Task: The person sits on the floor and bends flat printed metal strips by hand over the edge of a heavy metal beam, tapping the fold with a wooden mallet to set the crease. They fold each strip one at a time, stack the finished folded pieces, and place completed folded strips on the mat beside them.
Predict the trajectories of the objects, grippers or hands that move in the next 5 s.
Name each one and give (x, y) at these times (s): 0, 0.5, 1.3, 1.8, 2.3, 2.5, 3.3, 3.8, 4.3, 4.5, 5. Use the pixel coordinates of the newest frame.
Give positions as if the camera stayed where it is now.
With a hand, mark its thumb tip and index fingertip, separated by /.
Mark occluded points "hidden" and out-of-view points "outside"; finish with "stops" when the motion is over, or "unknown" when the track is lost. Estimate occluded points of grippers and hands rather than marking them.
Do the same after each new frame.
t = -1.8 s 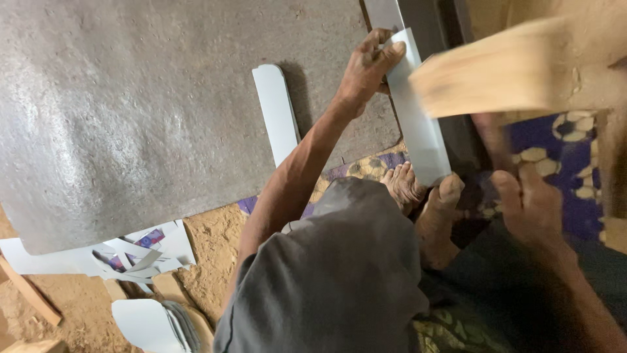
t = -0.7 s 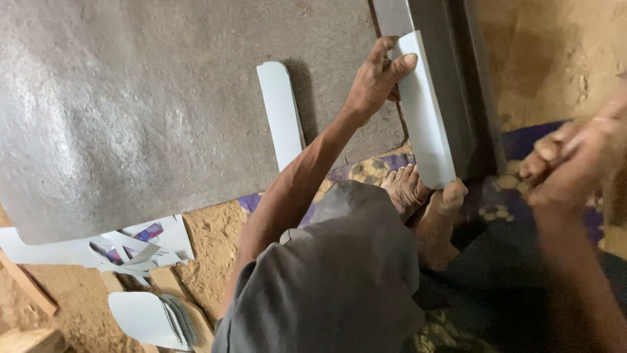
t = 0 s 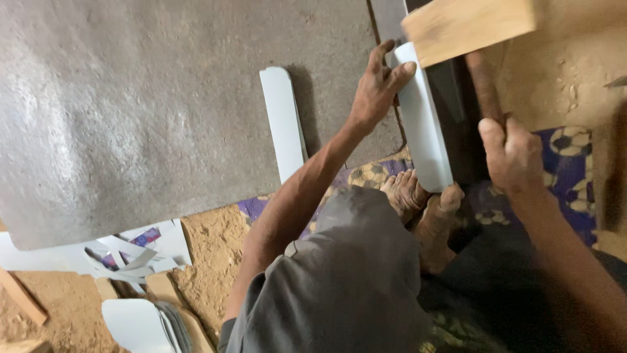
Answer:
wooden mallet: (470, 27) (545, 45) (564, 126) (575, 174) (600, 221) (558, 96) (506, 73) (586, 113) (476, 82) (481, 81) (481, 81)
folded metal strip, pink floral print: (423, 118) (408, 67) (411, 74) (419, 87) (426, 102) (427, 108) (426, 108) (424, 95) (412, 72) (433, 53) (440, 58)
left hand: (410, 66)/(388, 43) (420, 130)/(400, 77) (423, 127)/(400, 72) (431, 128)/(407, 73) (440, 131)/(416, 81) (444, 153)/(422, 97) (441, 171)/(423, 117) (440, 166)/(423, 113) (422, 89)/(391, 47) (420, 71)/(429, 50) (426, 45)/(438, 66)
right hand: (527, 108)/(513, 131) (528, 158)/(518, 173) (572, 195)/(546, 191) (558, 191)/(535, 189) (597, 222)/(569, 217) (565, 194)/(555, 208) outside/(573, 168) (600, 130)/(550, 123) (488, 179)/(497, 167) (514, 156)/(511, 151) (440, 139)/(429, 125)

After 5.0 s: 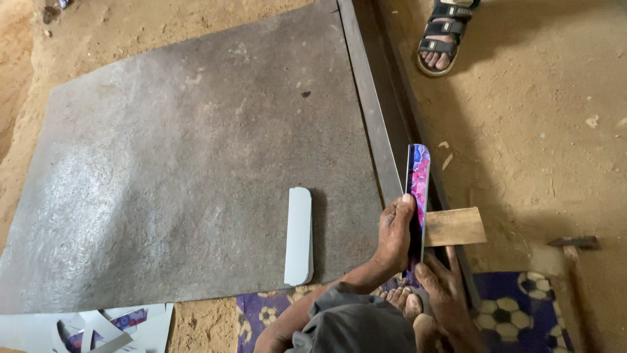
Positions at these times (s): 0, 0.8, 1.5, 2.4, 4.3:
folded metal strip, pink floral print: (417, 206) (392, 192) (395, 198) (386, 205) (365, 168)
left hand: (407, 196)/(415, 210) (388, 179)/(399, 196) (388, 179)/(400, 199) (378, 229)/(378, 209) (385, 156)/(391, 146)
right hand: (421, 264)/(413, 253) (422, 252)/(412, 245) (408, 249)/(399, 244) (385, 254)/(390, 234) unknown

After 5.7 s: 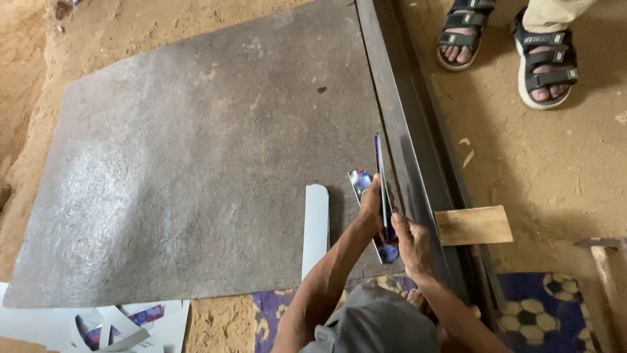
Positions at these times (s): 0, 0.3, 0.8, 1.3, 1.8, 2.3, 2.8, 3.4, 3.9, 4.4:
folded metal strip, pink floral print: (381, 188) (381, 184) (395, 195) (366, 207) (360, 207) (327, 188) (249, 210) stops
folded metal strip, blue floral print: hidden hidden (418, 197) (411, 202) (376, 202) (339, 191) (260, 201) stops
flat pale metal strips with rounded corners: (315, 233) (315, 233) (315, 233) (315, 233) (315, 233) (315, 233) (315, 227) (314, 228) (328, 212) (413, 187)
left hand: (378, 173)/(386, 187) (378, 172)/(390, 179) (395, 219)/(397, 195) (371, 216)/(380, 215) (375, 226)/(359, 219) (329, 212)/(330, 211) (325, 238)/(298, 221) (324, 240)/(289, 220) (323, 220)/(323, 224) (410, 177)/(410, 164)
right hand: (399, 218)/(391, 231) (395, 213)/(392, 219) (409, 223)/(407, 205) (410, 243)/(411, 230) (383, 236)/(398, 217) (394, 246)/(397, 224) (488, 289)/(499, 284) (471, 287)/(481, 279) (441, 282)/(451, 263) (414, 266)/(434, 226)

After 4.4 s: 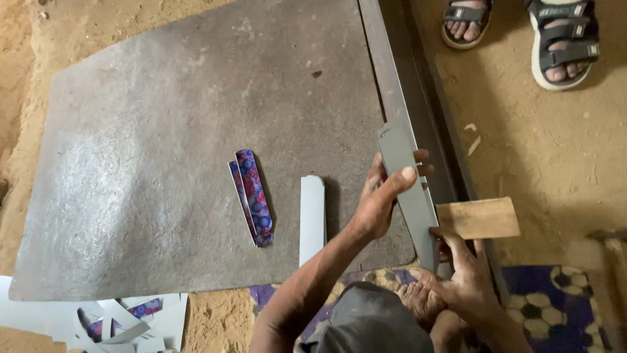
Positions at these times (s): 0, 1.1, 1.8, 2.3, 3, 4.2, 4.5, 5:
wooden mallet: (477, 220) (477, 220) (477, 220) (484, 207) (574, 177) (513, 163) (484, 111) (450, 106)
flat pale metal strips with rounded corners: (409, 196) (430, 197) (386, 157) (413, 137) (409, 136) (411, 138) (409, 143) (404, 142)
left hand: (410, 173)/(411, 157) (409, 194)/(425, 196) (393, 196)/(380, 188) (408, 178)/(399, 170) (411, 176)/(402, 167) (412, 177)/(407, 169) (415, 182)/(408, 174) (400, 118)/(398, 117)
right hand: (415, 266)/(436, 222) (452, 254)/(448, 246) (490, 281)/(500, 269) (500, 312)/(505, 320) (552, 255)/(537, 255) (533, 247)/(506, 254) (457, 196)/(464, 208) (429, 186)/(440, 195)

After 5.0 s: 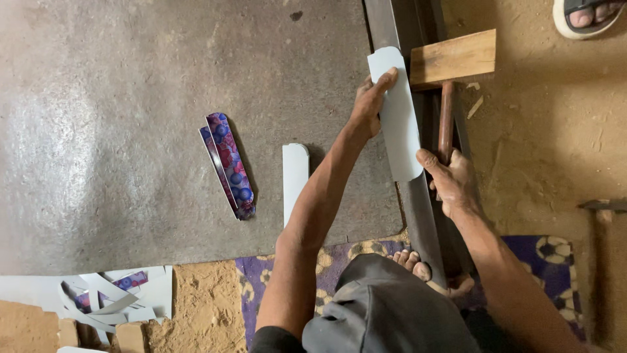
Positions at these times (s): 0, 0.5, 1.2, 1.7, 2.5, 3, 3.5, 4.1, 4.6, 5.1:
wooden mallet: (453, 61) (486, 36) (596, 59) (508, 36) (464, 33) (445, 49) (586, 189) (574, 61) (601, 232) (600, 75)
flat pale metal strips with rounded corners: (396, 114) (397, 114) (395, 113) (396, 113) (396, 113) (396, 113) (394, 102) (393, 100) (392, 101) (395, 106)
left hand: (393, 72)/(389, 70) (393, 76)/(370, 59) (392, 75)/(371, 62) (392, 76)/(372, 64) (393, 75)/(376, 62) (397, 101)/(395, 102) (396, 94)/(393, 95) (394, 89)/(394, 91) (394, 91)/(393, 91) (396, 97)/(396, 96)
right hand: (420, 155)/(432, 162) (470, 149)/(458, 160) (528, 160)/(508, 160) (522, 130)/(500, 142) (460, 125)/(456, 148) (425, 137)/(433, 151) (589, 186)/(554, 168) (513, 185)/(498, 188) (624, 217)/(572, 213) (543, 203)/(520, 212)

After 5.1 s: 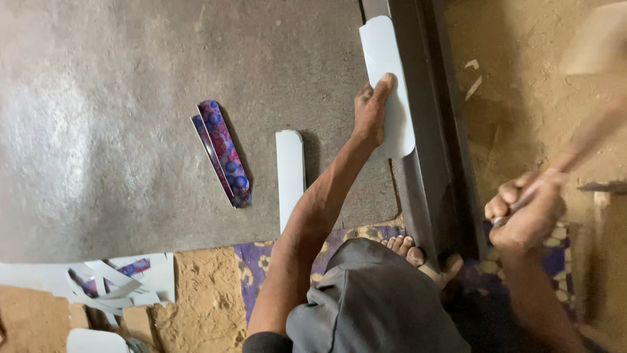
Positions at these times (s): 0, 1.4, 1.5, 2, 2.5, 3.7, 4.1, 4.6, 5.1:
wooden mallet: (600, 49) (569, 101) (544, 17) (563, 39) (547, 53) (458, 116) stops
flat pale metal strips with rounded corners: (388, 87) (397, 99) (396, 99) (398, 99) (391, 72) (385, 133) (361, 154) stops
left hand: (388, 78)/(390, 76) (395, 93)/(397, 93) (396, 93)/(398, 92) (398, 91)/(402, 92) (390, 63)/(393, 63) (383, 123)/(389, 99) (361, 148)/(368, 136) (412, 171)/(407, 122) (413, 168)/(406, 119)
right hand: (536, 185)/(513, 194) (538, 129)/(501, 142) (522, 126)/(491, 142) (518, 110)/(488, 130) (515, 149)/(487, 164) (474, 184)/(479, 175) (419, 145)/(418, 145) (421, 142)/(420, 145) (447, 167)/(463, 156)

